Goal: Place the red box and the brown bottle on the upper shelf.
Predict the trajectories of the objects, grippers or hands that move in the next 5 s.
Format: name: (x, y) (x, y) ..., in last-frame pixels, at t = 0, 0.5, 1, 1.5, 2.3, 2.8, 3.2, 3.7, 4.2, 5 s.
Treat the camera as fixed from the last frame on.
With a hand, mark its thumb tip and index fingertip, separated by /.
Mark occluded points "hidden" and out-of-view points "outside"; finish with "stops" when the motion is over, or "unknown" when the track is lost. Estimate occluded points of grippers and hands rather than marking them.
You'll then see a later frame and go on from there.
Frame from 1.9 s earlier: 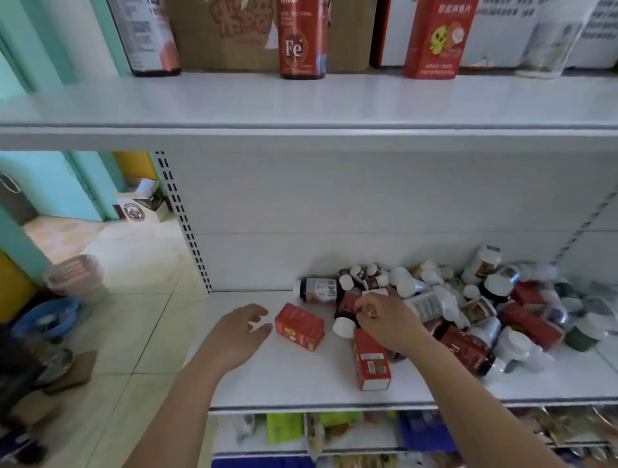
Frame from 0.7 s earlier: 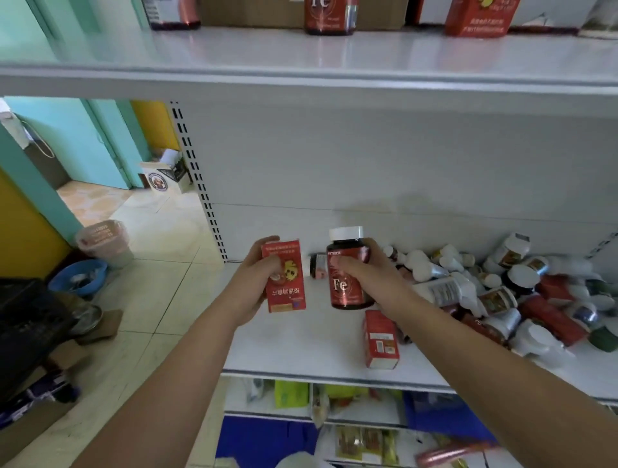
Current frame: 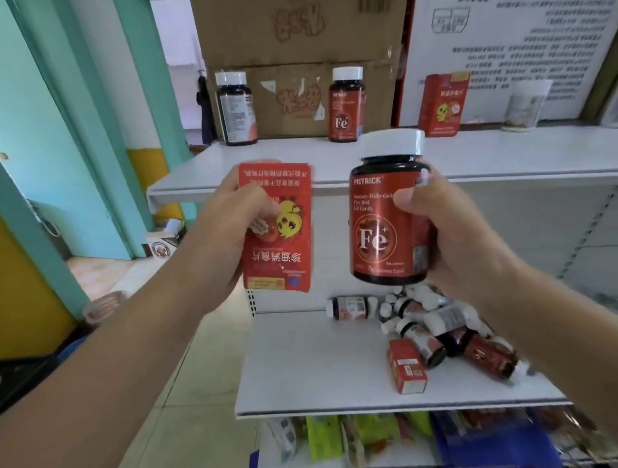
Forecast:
red box with yellow chick: (276, 227) (337, 126) (339, 121) (341, 120) (502, 96) (473, 108) (465, 110) (471, 107) stops
brown bottle with red Fe label: (389, 209) (398, 118) (381, 111) (375, 110) (370, 105) stops
left hand: (283, 210)/(284, 189) (347, 117)/(339, 92) (345, 116)/(336, 93) (346, 112)/(338, 91) (522, 81)/(513, 51) (492, 89)/(476, 76) (484, 90)/(467, 65) (433, 122)/(426, 118) (394, 223)/(384, 201) (354, 332)/(345, 316)
right hand: (390, 213)/(373, 170) (386, 109)/(394, 87) (375, 116)/(384, 94) (380, 128)/(377, 120) (530, 142)/(507, 140) (528, 140)/(505, 137) (531, 140)/(505, 138) (543, 139)/(524, 137) (605, 215)/(573, 204) (413, 359)/(419, 355)

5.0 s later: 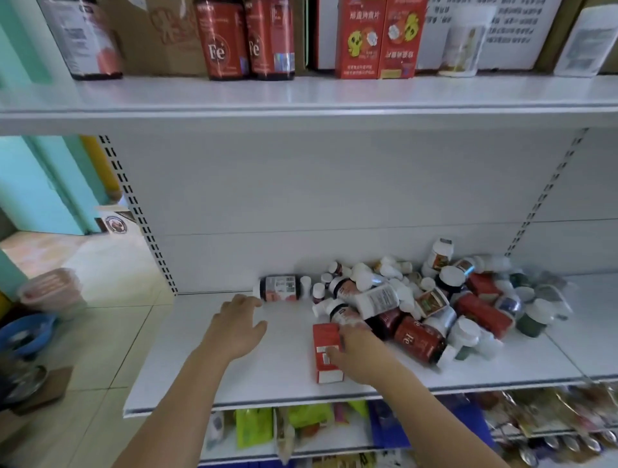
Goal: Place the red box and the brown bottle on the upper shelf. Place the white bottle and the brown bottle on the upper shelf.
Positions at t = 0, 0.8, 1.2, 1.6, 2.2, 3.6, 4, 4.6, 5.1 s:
red box with yellow chick: (327, 353) (314, 336) (316, 302) (304, 231) (400, 16) (412, 29) stops
brown bottle with white and pink label: (278, 288) (275, 291) (234, 295) (83, 232) outside outside outside (120, 24) (126, 22)
left hand: (266, 318)/(260, 299) (285, 303)/(266, 306) (235, 282)/(203, 262) (63, 186)/(104, 153) outside outside outside outside (84, 57)/(108, 64)
right hand: (323, 349)/(337, 342) (304, 329)/(322, 316) (312, 287)/(308, 285) (298, 201)/(282, 176) outside (241, 63)/(234, 59) (162, 86)/(151, 78) (158, 85)/(150, 79) (209, 59)/(217, 85)

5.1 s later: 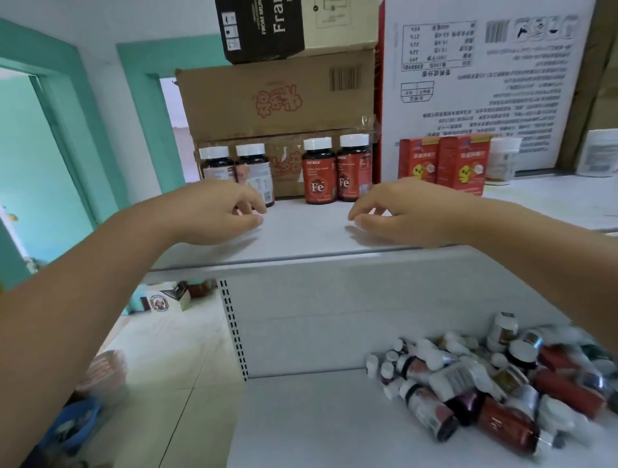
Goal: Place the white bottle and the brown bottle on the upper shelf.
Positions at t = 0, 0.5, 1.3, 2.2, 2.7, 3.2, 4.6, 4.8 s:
brown bottle with white and pink label: (429, 409) (429, 409) (427, 410) (437, 367) (453, 280) (311, 186) (213, 185) (213, 185)
white bottle with gold-accented label: (452, 379) (452, 379) (447, 382) (523, 364) (591, 289) (429, 179) (278, 194) (290, 189)
left hand: (262, 215)/(268, 214) (420, 335)/(409, 310) (430, 405)/(418, 413) (470, 353)/(468, 354) (526, 263)/(493, 259) (346, 155)/(327, 158) (226, 197)/(194, 207) (245, 219)/(226, 207)
right hand: (354, 216)/(348, 226) outside/(592, 308) (471, 397)/(451, 367) (531, 347)/(513, 356) (613, 288)/(557, 267) (431, 181)/(400, 160) (265, 200)/(272, 174) (284, 196)/(280, 173)

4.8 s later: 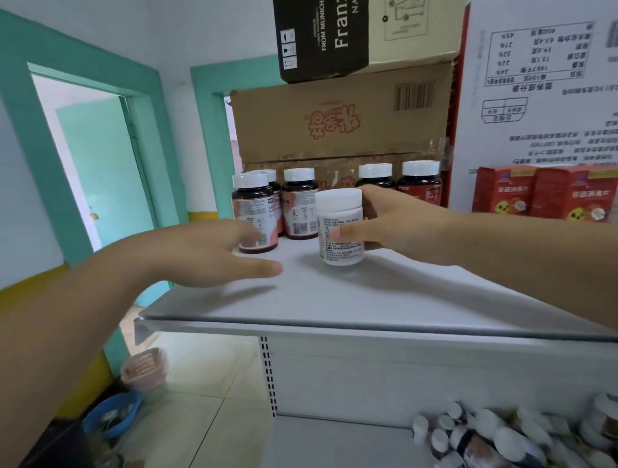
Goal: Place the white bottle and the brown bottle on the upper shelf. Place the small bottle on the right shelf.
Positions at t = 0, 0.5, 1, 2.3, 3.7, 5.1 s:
white bottle with gold-accented label: (340, 227) (580, 224) outside outside stops
left hand: (283, 264)/(266, 241) (578, 295)/(515, 251) outside outside outside outside/(548, 467)
right hand: (332, 237)/(330, 208) (578, 234)/(543, 205) outside outside outside outside

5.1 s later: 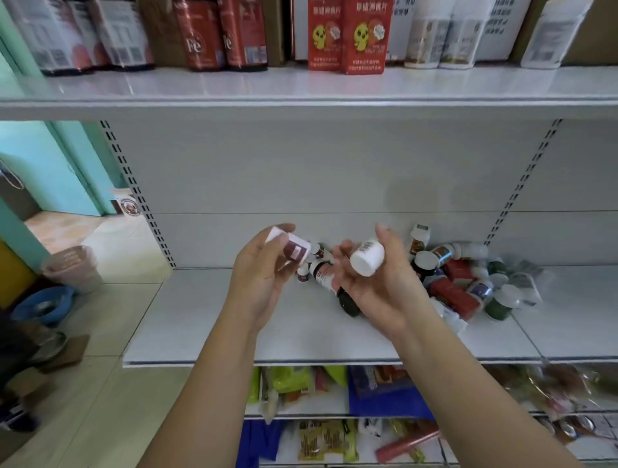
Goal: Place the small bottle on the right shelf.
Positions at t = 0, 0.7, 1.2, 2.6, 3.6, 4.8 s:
small white bottle with brown label: (289, 245) (289, 130) (345, 23) outside outside outside
small white bottle with yellow label: (368, 258) (422, 123) (433, 24) outside outside outside
left hand: (286, 234)/(296, 231) (282, 93)/(322, 98) (356, 2)/outside outside outside outside
right hand: (370, 225)/(355, 240) (424, 86)/(393, 93) (422, 2)/(404, 8) outside outside outside

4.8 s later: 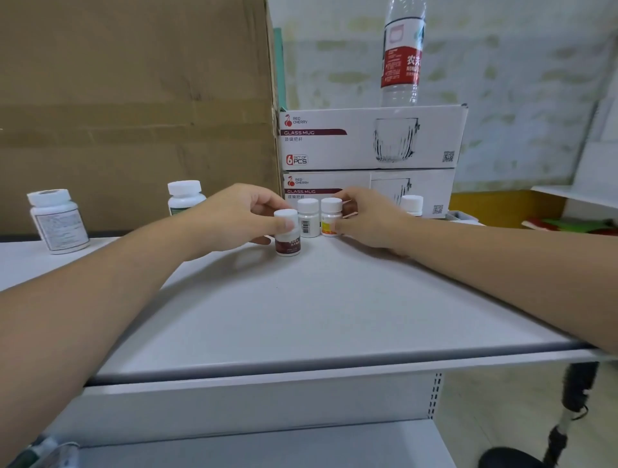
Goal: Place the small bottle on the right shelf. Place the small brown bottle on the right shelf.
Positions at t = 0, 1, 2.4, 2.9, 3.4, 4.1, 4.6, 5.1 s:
small white bottle with brown label: (287, 233) (461, 212) (436, 214) (436, 214) hidden hidden hidden hidden
left hand: (291, 225)/(294, 219) (474, 203)/(470, 195) (353, 254)/(349, 243) outside unknown
right hand: (329, 226)/(328, 207) (500, 257)/(475, 248) (505, 261)/(474, 238) (128, 454)/(134, 376) unknown

